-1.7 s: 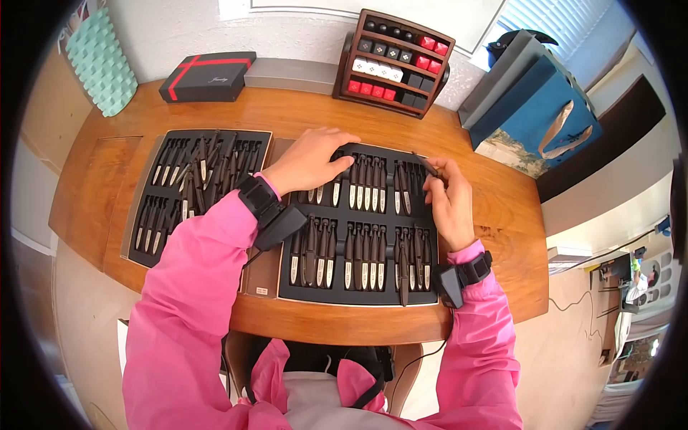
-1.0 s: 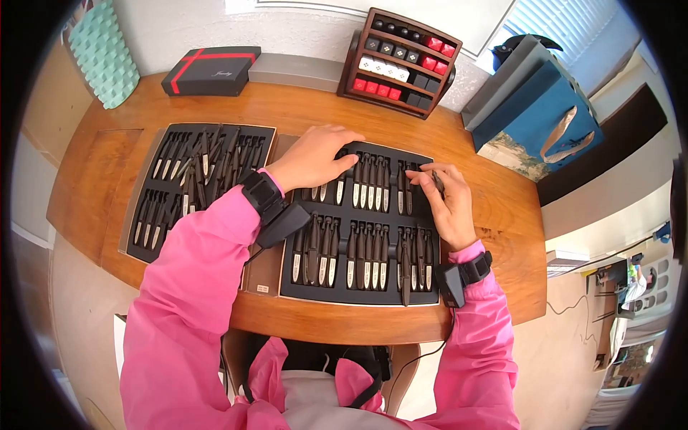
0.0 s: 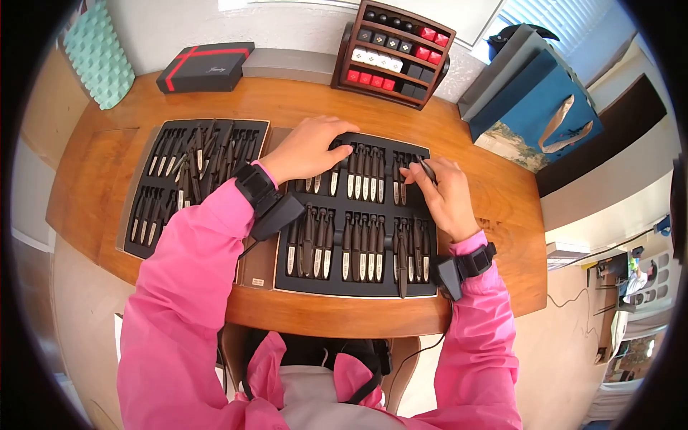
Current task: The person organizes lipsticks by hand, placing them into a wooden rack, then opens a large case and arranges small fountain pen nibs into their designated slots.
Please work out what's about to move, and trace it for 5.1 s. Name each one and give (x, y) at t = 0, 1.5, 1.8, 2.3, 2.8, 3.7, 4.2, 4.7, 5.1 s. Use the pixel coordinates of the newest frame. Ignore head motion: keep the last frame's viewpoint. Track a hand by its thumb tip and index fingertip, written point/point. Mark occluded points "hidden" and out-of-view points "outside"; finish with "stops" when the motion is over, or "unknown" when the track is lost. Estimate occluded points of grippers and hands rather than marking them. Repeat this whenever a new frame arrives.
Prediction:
dark brown stick with pale label: (427, 170) (420, 172) (419, 180) (414, 183) stops
dark brown stick with pale label: (417, 247) (417, 247) (417, 247) (417, 247) (417, 247) (417, 247) (417, 247) (419, 241) (428, 204)
right hand: (413, 169)/(413, 180) (424, 181)/(425, 176) (420, 187)/(421, 183) (422, 194)/(418, 186) (419, 185)/(419, 169) (420, 181)/(412, 167) (421, 186)/(407, 173) (414, 239)/(432, 225) (425, 208)/(429, 196)

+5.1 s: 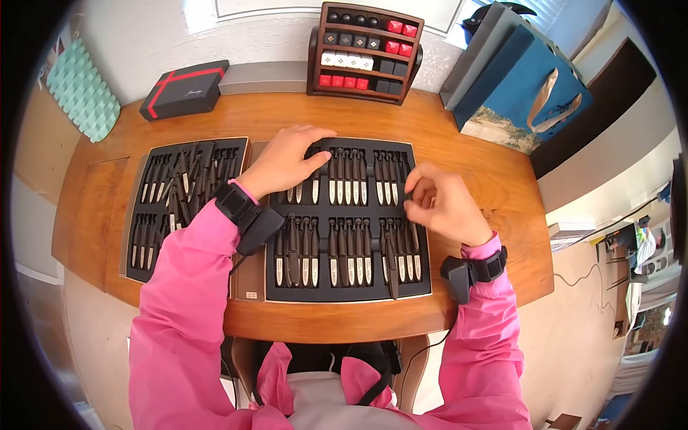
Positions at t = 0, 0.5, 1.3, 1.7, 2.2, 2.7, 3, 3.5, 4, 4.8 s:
dark brown stick with pale label: (412, 201) (401, 177) (397, 180) (397, 180) (397, 180) (396, 180) (389, 178) stops
dark brown stick with pale label: (391, 266) (391, 266) (391, 266) (391, 266) (391, 266) (391, 266) (391, 266) (395, 265) (414, 171) (408, 176)
right hand: (409, 206)/(412, 192) (399, 169)/(405, 160) (406, 185)/(398, 167) (405, 194)/(398, 169) (405, 194)/(400, 168) (403, 193)/(399, 169) (398, 214)/(407, 209) (393, 264)/(400, 247) (409, 164)/(420, 147) (407, 169)/(409, 154)

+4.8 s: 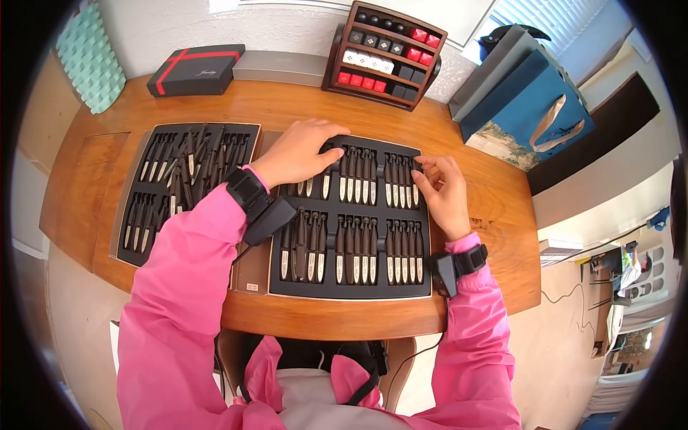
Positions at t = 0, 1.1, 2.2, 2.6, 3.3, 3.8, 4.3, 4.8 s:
right hand: (415, 174)/(419, 160) (419, 199)/(417, 194) (401, 240)/(400, 227) (395, 233)/(397, 223) (389, 244)/(396, 224) (393, 242)/(398, 223) (402, 245)/(413, 219) (402, 253)/(413, 223)

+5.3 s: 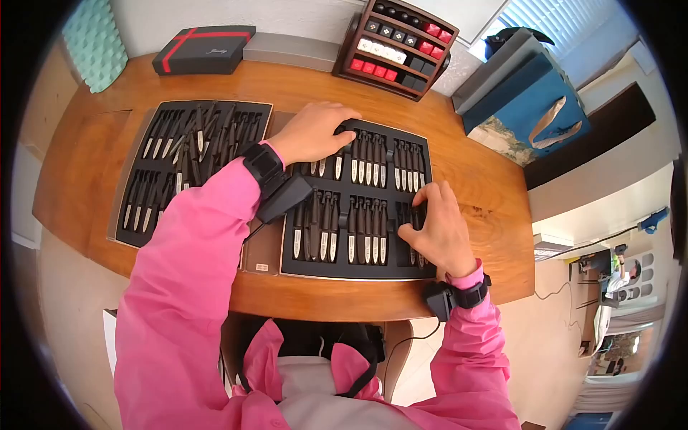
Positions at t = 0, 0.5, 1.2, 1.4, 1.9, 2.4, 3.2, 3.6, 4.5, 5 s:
bunch of dark brown labeled sticks: (418, 224) (425, 223) (444, 218) (450, 210) (362, 130) (358, 107) (302, 91) (295, 88) hidden hidden
small bunch of dark brown labeled sticks: (323, 168) (323, 168) (323, 168) (323, 168) (323, 168) (323, 168) (323, 168) (318, 140) (336, 140) (334, 139)
left hand: (352, 135)/(355, 117) (352, 135)/(354, 117) (353, 127)/(353, 115) (350, 112)/(353, 107) (380, 87)/(399, 104) (368, 80)/(361, 121) (322, 85)/(314, 101) (313, 82)/(307, 96) unknown
right hand: (409, 225)/(423, 205) (416, 226)/(427, 205) (431, 220)/(440, 202) (436, 196)/(442, 181) (373, 92)/(372, 79) (366, 79)/(356, 73) (316, 182)/(324, 148) (304, 155)/(331, 130) (326, 145)/(354, 128) (332, 150)/(351, 125)

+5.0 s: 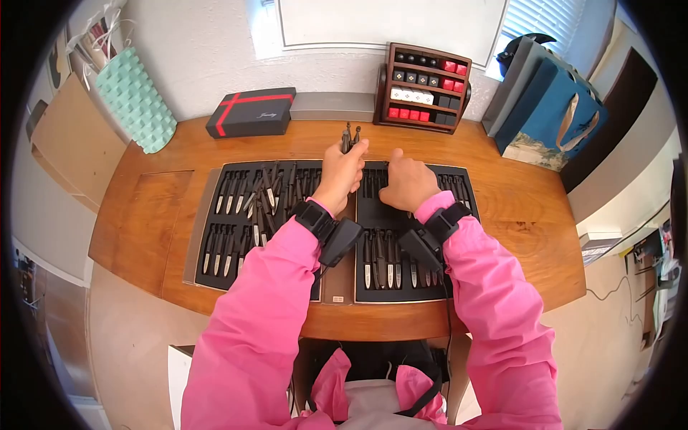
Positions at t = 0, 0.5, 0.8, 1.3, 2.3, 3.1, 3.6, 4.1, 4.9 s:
bunch of dark brown labeled sticks: hidden (359, 149) (368, 160) (395, 172) (396, 169) (384, 168) (381, 174) (383, 179) (374, 165)
small bunch of dark brown labeled sticks: (386, 184) (445, 194) (452, 204) (455, 201) (461, 196) stops
right hand: (386, 193)/(398, 169) (439, 199)/(450, 170) (449, 192)/(464, 176) (418, 166)/(415, 163) (413, 174)/(410, 179) (401, 213)/(401, 204) (402, 208)/(400, 202) (399, 213)/(404, 206) (403, 223)/(401, 215)

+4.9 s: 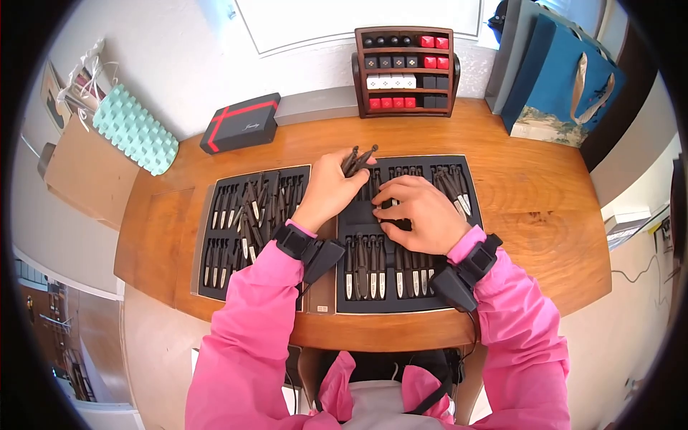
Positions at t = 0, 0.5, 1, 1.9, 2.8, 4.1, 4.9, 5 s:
bunch of dark brown labeled sticks: (355, 164) (372, 170) (352, 163) (351, 165) (356, 166) (345, 156) (372, 192) (375, 199)
dark brown stick with pale label: (376, 198) (378, 202) (378, 202) (363, 191) (368, 202) (368, 202) (368, 202) hidden
dark brown stick with pale label: hidden (382, 163) (406, 160) (373, 200) (373, 198) (374, 200) (375, 216) hidden
left hand: (363, 170)/(366, 166) (377, 185)/(382, 171) (371, 168)/(374, 169) (368, 177)/(369, 152) (368, 181)/(361, 158) (370, 180)/(345, 169) (378, 158)/(400, 162) (384, 161)/(408, 171)
right hand: (386, 227)/(384, 218) (387, 189)/(391, 162) (422, 153)/(419, 154) (387, 211)/(382, 196) (381, 227)/(372, 212) (385, 219)/(374, 202) (388, 187)/(388, 169) (388, 188)/(387, 172)

